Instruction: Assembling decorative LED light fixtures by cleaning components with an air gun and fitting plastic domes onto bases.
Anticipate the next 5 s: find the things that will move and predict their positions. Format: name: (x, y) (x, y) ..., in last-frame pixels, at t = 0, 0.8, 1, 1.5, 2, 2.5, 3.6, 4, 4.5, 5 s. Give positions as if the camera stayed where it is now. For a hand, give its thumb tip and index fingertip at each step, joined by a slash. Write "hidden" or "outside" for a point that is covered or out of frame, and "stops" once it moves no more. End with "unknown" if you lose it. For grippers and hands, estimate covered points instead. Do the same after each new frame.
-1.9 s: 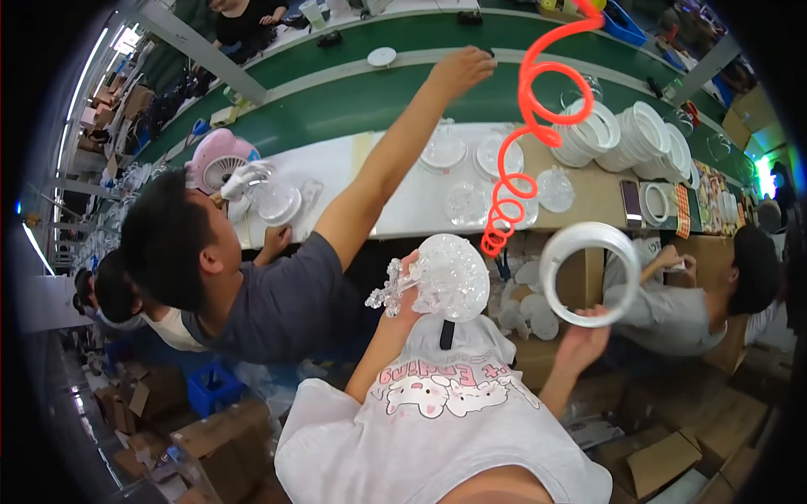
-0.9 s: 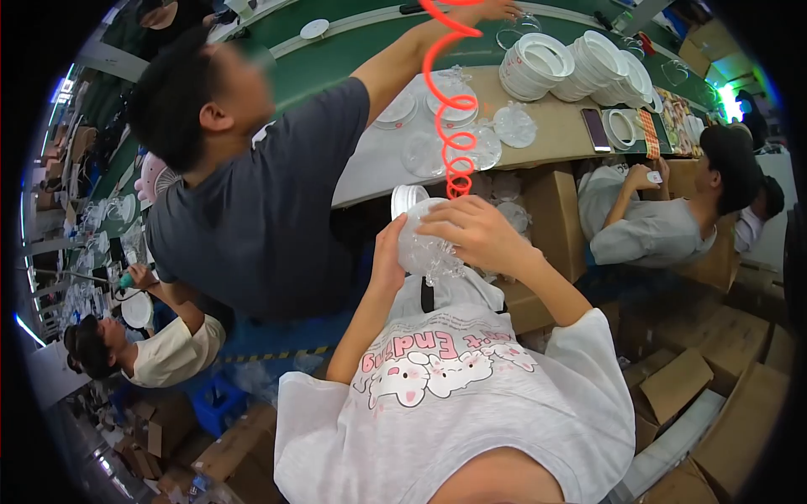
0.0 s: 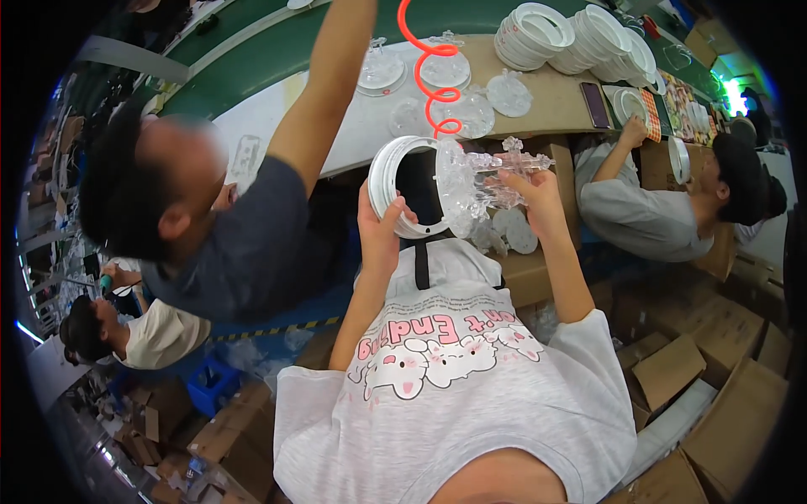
white plastic ring base: (412, 186) (336, 185) (351, 174) (367, 156) (340, 137) (337, 133) (337, 127) (336, 128) stops
clear crystal ornament disc: (459, 186) (381, 163) (369, 131) (381, 116) (363, 118) (332, 126) (332, 124) (332, 125) stops
left hand: (401, 200)/(385, 176) (325, 192)/(319, 187) (337, 174)/(336, 170) (337, 156)/(343, 155) (333, 117)/(329, 110) (372, 157)/(324, 152) (371, 145)/(325, 140) (372, 144)/(325, 138) (367, 157)/(340, 147) (354, 168)/(345, 153)
right hand: (504, 174)/(498, 160) (421, 146)/(409, 143) (409, 120)/(405, 112) (402, 98)/(405, 91) (390, 96)/(391, 90) (344, 101)/(345, 95) (340, 108)/(339, 103) (342, 109)/(344, 103) (344, 111)/(348, 103) (346, 116)/(348, 106)

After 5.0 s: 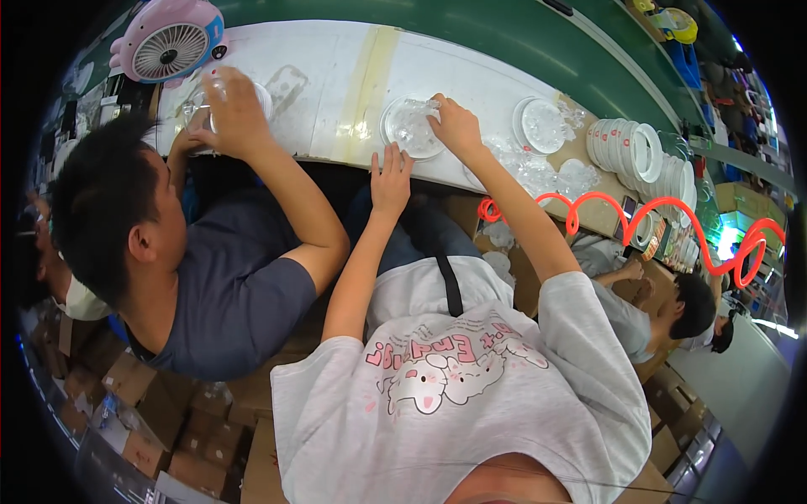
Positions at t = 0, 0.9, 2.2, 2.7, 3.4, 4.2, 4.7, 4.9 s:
white plastic ring base: (412, 130) (412, 110) (410, 83) stops
clear crystal ornament disc: (414, 127) (416, 106) (411, 78) stops
white plastic ring base: hidden hidden (557, 292) (447, 158) (437, 144) (455, 160) stops
clear crystal ornament disc: (482, 170) (482, 170) (482, 170) (482, 170) (494, 161) (460, 159) stops
left hand: (405, 171)/(405, 151) (425, 136)/(387, 101) (421, 191)/(421, 177) (455, 190)/(452, 160) (432, 179)/(410, 143) (435, 184)/(425, 133) stops
right hand: (433, 116)/(440, 106) (578, 260)/(572, 253) (561, 339)/(566, 306) (424, 192)/(431, 188) (508, 152)/(516, 141) (477, 140)/(480, 130) (469, 144)/(468, 133) (467, 143)/(464, 133)

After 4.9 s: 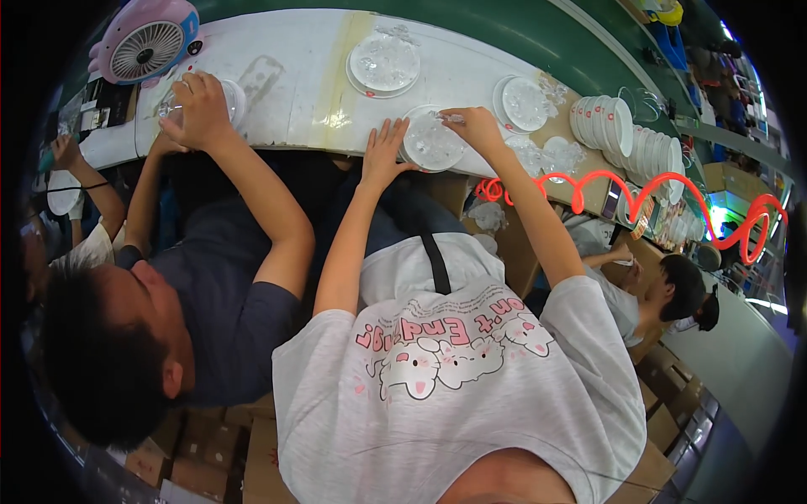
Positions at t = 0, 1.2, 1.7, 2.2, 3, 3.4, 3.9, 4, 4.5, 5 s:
white plastic ring base: (383, 67) (383, 67) (382, 66) (373, 65) (343, 49) stops
clear crystal ornament disc: (385, 60) (385, 60) (384, 62) (375, 60) (344, 43) stops
white plastic ring base: (432, 140) (460, 83) (418, 62) stops
clear crystal ornament disc: (435, 136) (463, 78) (421, 56) stops
white base with crystal ornament: (521, 103) (521, 103) (519, 109) (508, 97) (486, 76) stops
white plastic ring base: hidden hidden hidden (619, 131) (620, 132) (577, 105) (395, 132) (393, 136) (390, 125) (390, 123)
clear crystal ornament disc: (523, 156) (523, 156) (523, 156) (523, 156) (523, 156) (523, 156) (523, 156) (523, 156) (517, 145) (433, 129)
left hand: (414, 166)/(406, 120) (376, 121)/(346, 93) (397, 102)/(346, 67) (383, 93)/(336, 63) (394, 162)/(346, 136) (443, 151)/(434, 129) (374, 142)/(370, 134) (377, 142)/(368, 132) (385, 148)/(353, 126) (401, 156)/(356, 121)
right hand: (445, 125)/(442, 115) (450, 110)/(484, 101) (552, 117)/(556, 117) (531, 99)/(523, 101) (613, 128)/(622, 126) (584, 144)/(588, 137) (534, 159)/(547, 144) (549, 163)/(560, 145) (534, 149)/(540, 143) (463, 123)/(470, 114)

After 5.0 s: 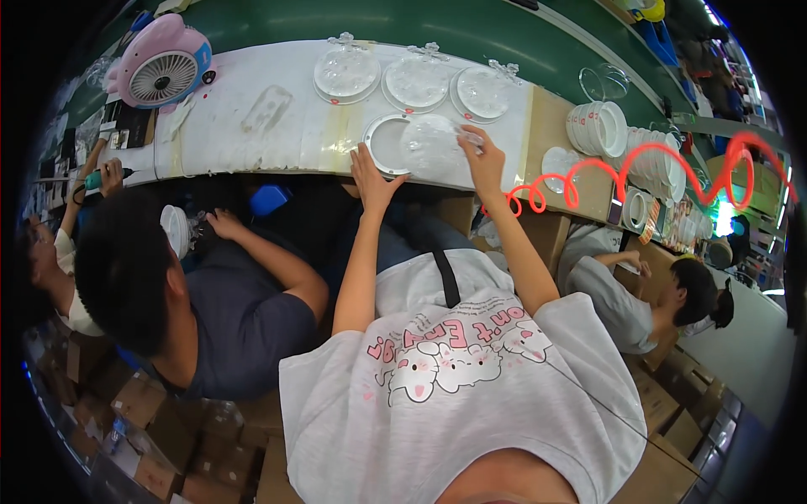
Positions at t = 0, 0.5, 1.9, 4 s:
clear crystal ornament disc: (431, 146) (396, 145) stops
left hand: (405, 176)/(361, 144) (410, 177)/(361, 145) (408, 178)/(367, 145) (476, 184)/(483, 168)
right hand: (459, 138)/(465, 130) (408, 127)/(409, 117) (403, 129)/(405, 120) (486, 197)/(480, 190)

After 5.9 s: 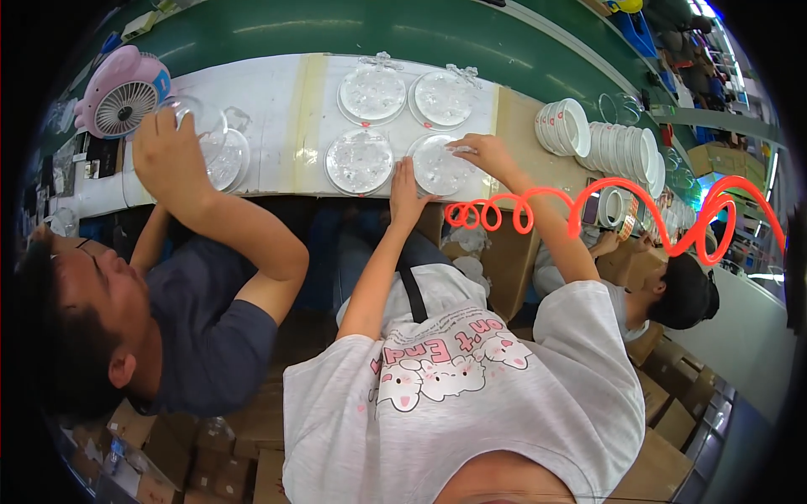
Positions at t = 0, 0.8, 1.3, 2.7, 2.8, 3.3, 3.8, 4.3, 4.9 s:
blue air gun with orange coiled hose: hidden hidden hidden (497, 259) (504, 270) (438, 273) (457, 312) (448, 282) (439, 300)
left hand: (436, 196)/(408, 158) (430, 197)/(416, 159) (432, 232)/(429, 200) (466, 221)/(467, 241) (461, 244)/(465, 267) (444, 348)/(447, 348) (402, 321)/(413, 322) (465, 269)/(461, 270) (457, 214)/(441, 216)
right hand: (459, 154)/(452, 146) (457, 151)/(451, 138) (604, 234)/(596, 224) (475, 297)/(464, 288) (451, 284)/(431, 275) (436, 272)/(431, 265) (455, 312)/(453, 303) (431, 293)/(437, 295) (429, 305)/(433, 299)

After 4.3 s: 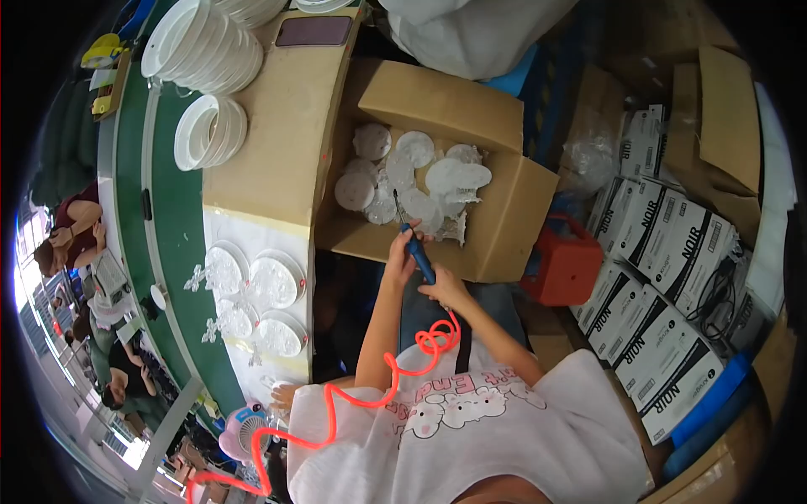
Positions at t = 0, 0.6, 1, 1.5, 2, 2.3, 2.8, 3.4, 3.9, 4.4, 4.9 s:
blue air gun with orange coiled hose: (419, 256) (455, 250) (452, 243) (465, 250) (445, 268) (441, 262) (427, 253) (439, 259) (424, 271) (435, 259) (427, 272)
clear crystal ornament disc: (398, 171) (398, 171) (393, 169) (403, 177) (388, 191) (384, 195) (378, 201) (369, 200) stops
left hand: (407, 232)/(418, 223) (380, 174)/(386, 185) (386, 175)/(394, 167) (404, 194)/(394, 184) (384, 209)/(376, 196) (382, 212)/(372, 198) (381, 218)/(372, 204) (372, 217)/(362, 204) stops
right hand: (421, 285)/(430, 273) (450, 270)/(448, 260) (448, 263)/(446, 250) (469, 269)/(464, 258) (453, 283)/(453, 279) (448, 280)/(447, 276) (435, 272)/(438, 268) (446, 279)/(447, 278) (434, 286)/(435, 282) (440, 279)/(440, 278) (437, 292)/(437, 290)

